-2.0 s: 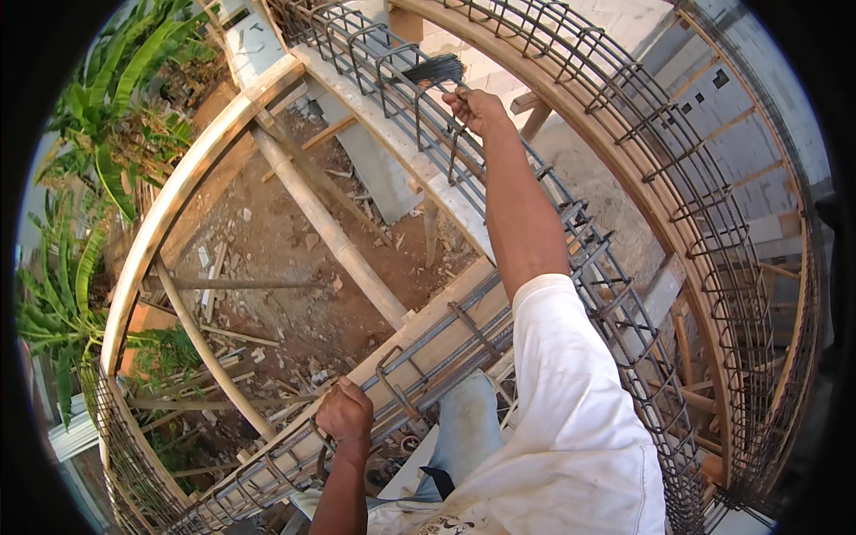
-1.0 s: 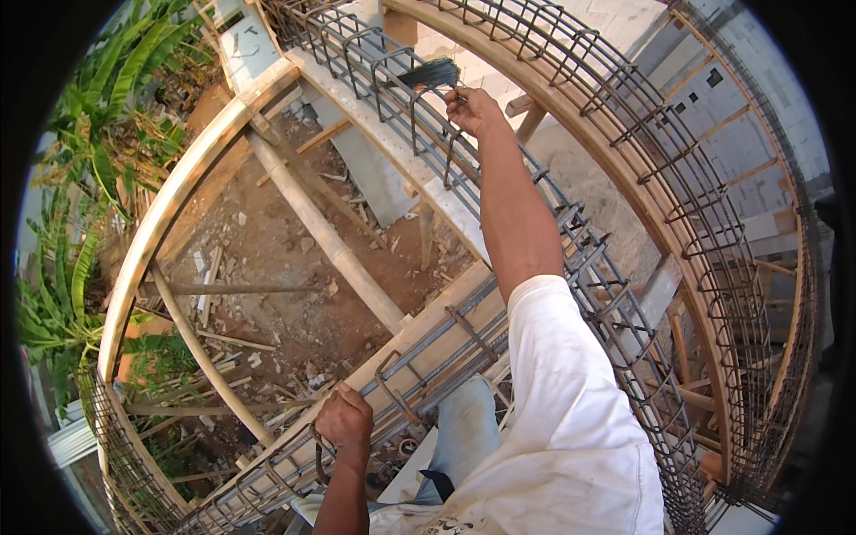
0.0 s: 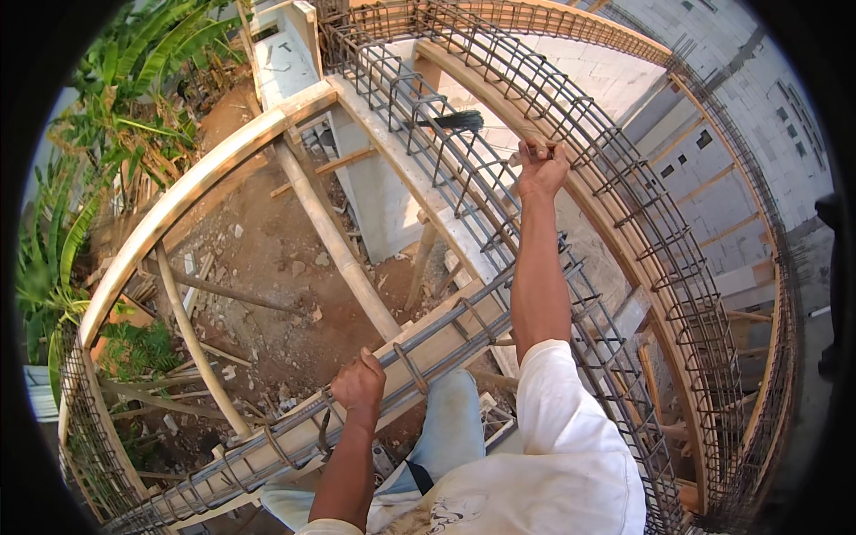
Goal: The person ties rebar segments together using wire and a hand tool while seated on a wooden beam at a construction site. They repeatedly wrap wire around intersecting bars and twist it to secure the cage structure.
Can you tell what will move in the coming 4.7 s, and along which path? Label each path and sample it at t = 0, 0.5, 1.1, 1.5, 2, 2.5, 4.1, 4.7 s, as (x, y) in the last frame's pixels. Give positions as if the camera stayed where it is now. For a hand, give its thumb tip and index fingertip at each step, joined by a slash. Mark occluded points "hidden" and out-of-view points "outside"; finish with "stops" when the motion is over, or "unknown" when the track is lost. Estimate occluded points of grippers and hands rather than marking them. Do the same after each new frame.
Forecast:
thin piece of tie wire: (522, 151) (470, 376) (373, 483) (411, 487) (293, 471) (278, 470) (255, 512) outside
left hand: (364, 350)/(364, 367) (366, 337)/(359, 342) (158, 438)/(188, 441) (167, 444)/(199, 448) (281, 474)/(319, 481) (270, 478)/(310, 481) (196, 515)/(229, 533) (173, 509)/(203, 524)
right hand: (561, 145)/(549, 145) (479, 396)/(465, 374) (378, 488)/(373, 478) (419, 486)/(416, 488) (215, 483)/(191, 399) (138, 522)/(184, 461) outside outside/(290, 528)

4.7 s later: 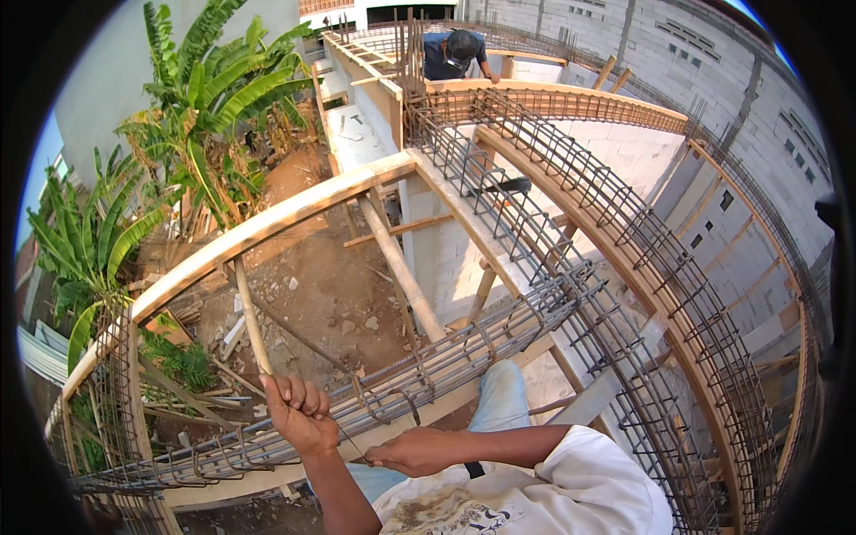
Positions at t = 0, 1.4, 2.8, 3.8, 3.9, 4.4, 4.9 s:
thin piece of tie wire: (348, 439) (328, 443) (352, 441) (377, 433) (347, 413) (340, 435) (352, 385)
left hand: (263, 386)/(290, 406) (191, 412)/(211, 416) (217, 400)/(234, 414) (197, 419)/(204, 416) (216, 398)/(226, 396) (265, 370)/(277, 368) (268, 375)/(281, 381)
right hand: (378, 445)/(370, 438) (391, 457)/(384, 454) (417, 437)/(400, 430) (449, 441)/(435, 422) (424, 440)/(412, 420) (392, 468)/(369, 442) (401, 405)/(387, 387)

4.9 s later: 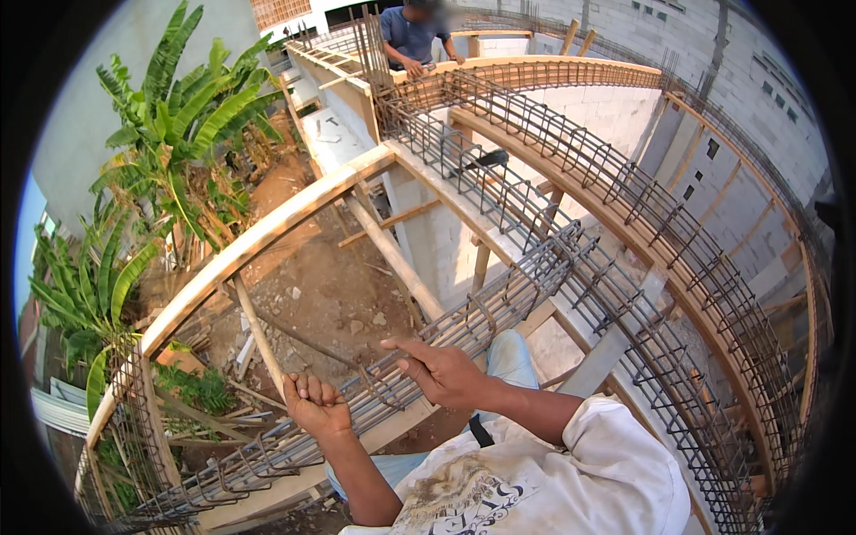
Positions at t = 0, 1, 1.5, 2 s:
thin piece of tie wire: (354, 370) (385, 446) (361, 379) (338, 430)
left hand: (274, 375)/(287, 378) (292, 454)/(312, 451) (279, 402)/(306, 421) (228, 402)/(254, 415)
right hand: (403, 382)/(387, 367) (428, 443)/(416, 433) (389, 380)/(382, 367) (392, 416)/(384, 412)

